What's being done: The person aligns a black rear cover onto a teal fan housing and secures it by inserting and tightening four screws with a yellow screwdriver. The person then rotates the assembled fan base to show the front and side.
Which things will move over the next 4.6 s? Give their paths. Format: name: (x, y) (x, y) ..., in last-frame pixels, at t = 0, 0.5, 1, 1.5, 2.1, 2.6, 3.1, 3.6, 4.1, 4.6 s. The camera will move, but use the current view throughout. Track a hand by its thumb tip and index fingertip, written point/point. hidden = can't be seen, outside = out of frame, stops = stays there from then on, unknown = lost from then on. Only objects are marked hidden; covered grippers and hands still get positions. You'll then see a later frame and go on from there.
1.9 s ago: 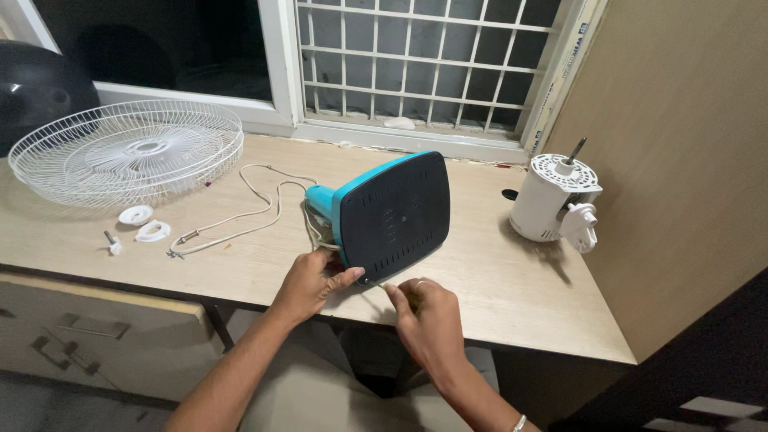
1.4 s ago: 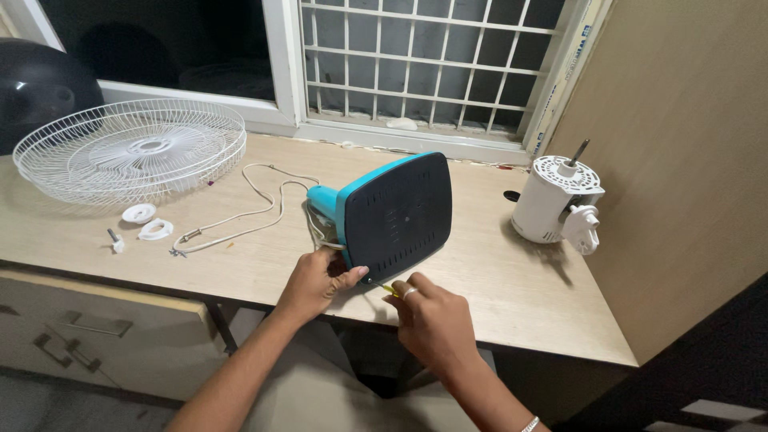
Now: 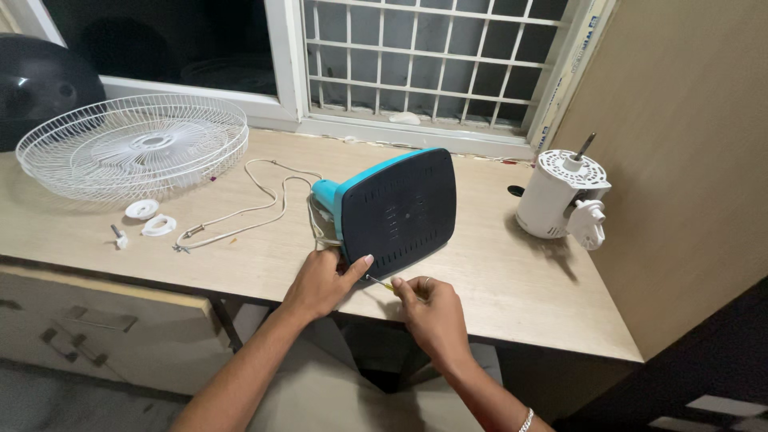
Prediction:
teal fan base with black cover: (396, 212) (394, 212) (396, 212) (391, 210) (379, 208) stops
yellow screwdriver: (395, 289) (391, 291) (403, 292) (466, 248) (477, 254) (476, 260) stops
small silver screw: (367, 277) (366, 276) (367, 276) (348, 266) (328, 256) stops
left hand: (371, 258)/(353, 264) (370, 258)/(350, 268) (370, 258)/(351, 263) (360, 250)/(337, 257) (327, 238)/(316, 239) (318, 242)/(300, 236) (157, 260)/(153, 252) (186, 248)/(176, 249) (201, 246)/(197, 244) (399, 273)/(382, 257)
right hand: (395, 280)/(396, 294) (390, 301)/(391, 289) (392, 280)/(389, 294) (466, 248)/(464, 237) (470, 275)/(470, 260) (435, 273)/(440, 257) (292, 290)/(289, 284) (285, 286)/(285, 284) (320, 292)/(318, 289) (403, 288)/(396, 266)

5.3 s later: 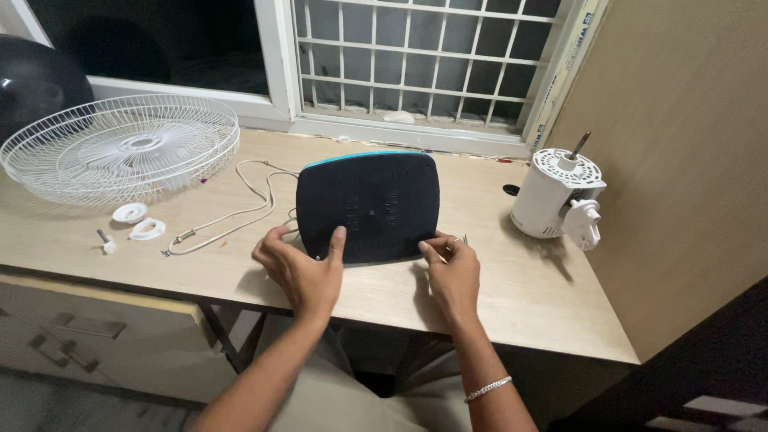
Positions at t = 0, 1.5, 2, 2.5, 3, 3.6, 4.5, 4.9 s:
teal fan base with black cover: (368, 206) (362, 192) stops
yellow screwdriver: (470, 263) (470, 263) (470, 263) (470, 263) (470, 263) (470, 263) (465, 255) (423, 262)
small silver screw: (318, 257) (292, 188) (294, 189) (294, 188) (294, 188) (295, 187) stops
small silver screw: (425, 245) (385, 270) (379, 270) (379, 268) hidden hidden (371, 264) (374, 263)
left hand: (342, 231)/(287, 228) (368, 249)/(340, 223) (367, 249)/(338, 220) (367, 250)/(339, 224) (367, 250)/(337, 222) (367, 249)/(339, 224) (363, 247)/(341, 229) (366, 258)/(336, 224)
right hand: (424, 244)/(426, 246) (395, 268)/(389, 261) (386, 272)/(381, 264) (387, 266)/(379, 260) (381, 266)/(383, 261) (378, 266)/(383, 260) (467, 259)/(473, 242) (417, 268)/(423, 256)

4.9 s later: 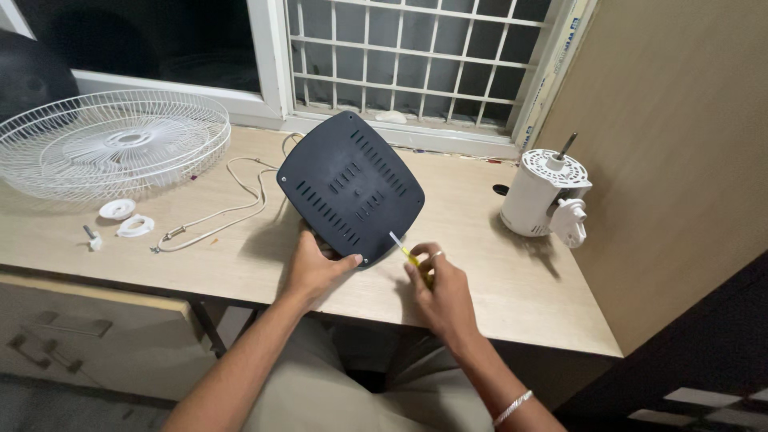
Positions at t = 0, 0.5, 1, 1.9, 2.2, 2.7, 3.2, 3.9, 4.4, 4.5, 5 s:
yellow screwdriver: (414, 260) (395, 280) (394, 279) (389, 275) stops
right hand: (408, 265)/(415, 254) (389, 280)/(391, 271) (385, 280)/(390, 274) (382, 281)/(389, 266) (376, 272)/(393, 272) (377, 273)/(389, 272) (375, 268)/(391, 271) (379, 276)/(394, 269) (383, 274)/(395, 266) stops

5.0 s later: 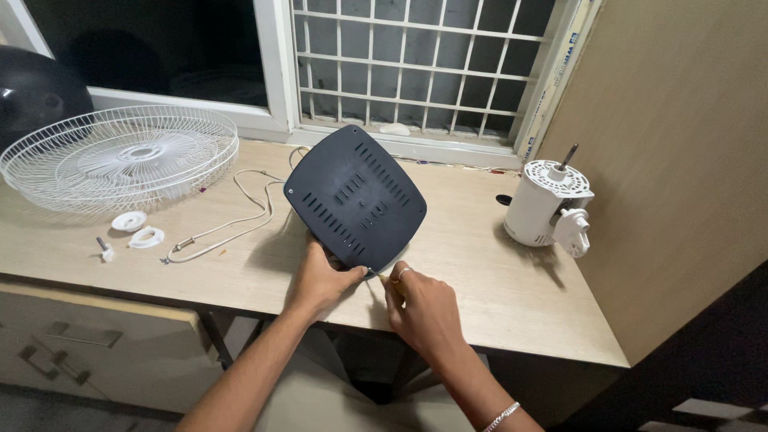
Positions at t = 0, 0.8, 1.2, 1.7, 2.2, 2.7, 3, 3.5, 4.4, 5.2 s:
teal fan base with black cover: (355, 200) (356, 201) (355, 202) (360, 201) (359, 202) (361, 201) (361, 204) (361, 202) (363, 200) (373, 202)
yellow screwdriver: (394, 283) (392, 283) (399, 285) (391, 284) (393, 281) (396, 285) (394, 282) (387, 281) (395, 283) (411, 275)
small silver screw: (290, 191) (289, 192) (290, 191) (294, 187) (294, 188) (294, 185) (295, 189) (294, 188) (298, 186) (332, 154)
left hand: (366, 268)/(332, 234) (364, 271)/(328, 236) (365, 270)/(328, 233) (367, 272)/(328, 230) (366, 273)/(325, 229) (367, 273)/(332, 227) (367, 274)/(331, 228) (368, 273)/(342, 238) (368, 274)/(354, 245) (363, 261)/(330, 233)

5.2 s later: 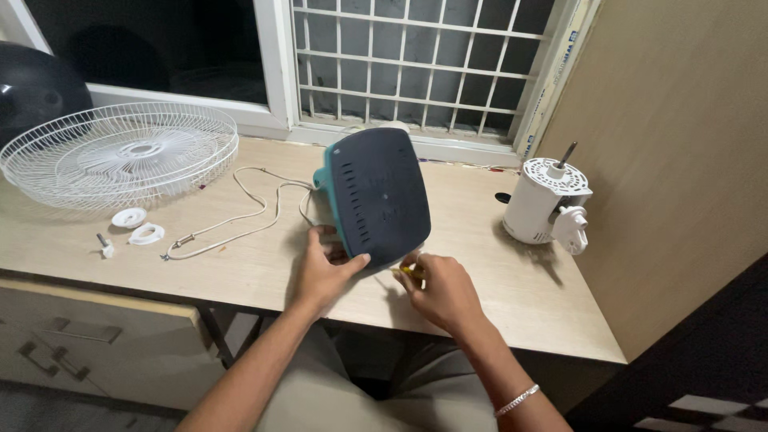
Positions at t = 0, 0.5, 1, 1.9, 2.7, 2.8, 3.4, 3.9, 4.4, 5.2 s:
teal fan base with black cover: (377, 199) (377, 200) (376, 201) (360, 198) (350, 199) stops
yellow screwdriver: (414, 272) (414, 285) (417, 285) (440, 267) stops
small silver screw: (336, 151) (332, 156) (331, 156) (321, 141) (304, 152) stops
small silver screw: hidden hidden hidden (325, 257) hidden hidden hidden (308, 257) stops
left hand: (366, 258)/(333, 230) (369, 262)/(339, 231) (362, 263)/(339, 233) (330, 260)/(311, 229) (331, 252)/(289, 224) (327, 248)/(289, 225) (215, 246)/(192, 229) (187, 248)/(175, 238) (143, 252)/(141, 237) (167, 255)/(149, 243)
right hand: (399, 279)/(405, 272) (404, 286)/(408, 281) (405, 288)/(413, 282) (443, 277)/(446, 266) (423, 276)/(431, 261) (421, 274)/(428, 259) (297, 271)/(301, 257) (267, 275)/(268, 259) (263, 279)/(260, 273) (266, 283)/(263, 278)

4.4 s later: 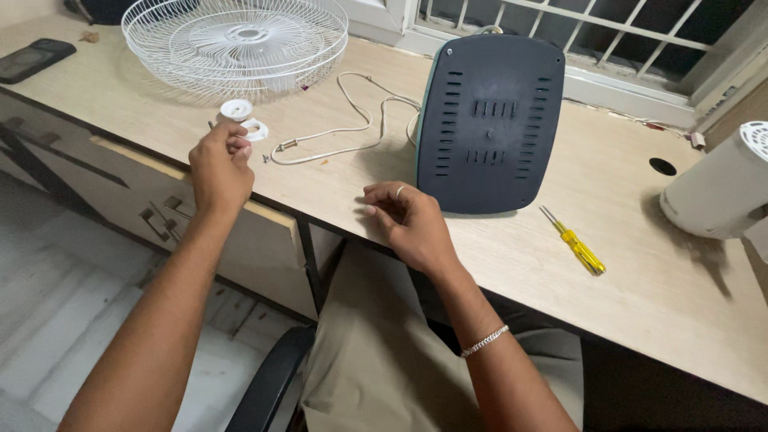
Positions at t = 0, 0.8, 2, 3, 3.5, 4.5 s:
teal fan base with black cover: (490, 126) (490, 126) (490, 126) (491, 124) (493, 123) (527, 154)
small silver screw: (449, 50) (449, 50) (449, 50) (465, 37) (523, 22) (633, 87)
small silver screw: (442, 199) (442, 199) hidden (434, 190) (416, 152) (482, 112)
pair of small silver screws: (265, 158) (268, 160) (507, 238) (547, 218) (517, 231) (521, 232)
left hand: (245, 150)/(244, 133) (268, 158)/(251, 142) (504, 219)/(476, 197) (450, 198)/(410, 147) (448, 178)/(412, 140) (470, 186)/(454, 153)
right hand: (370, 209)/(367, 201) (374, 215)/(372, 209) (491, 231)/(483, 225) (533, 219)/(527, 224) (503, 240)/(501, 241) (503, 233)/(506, 229)

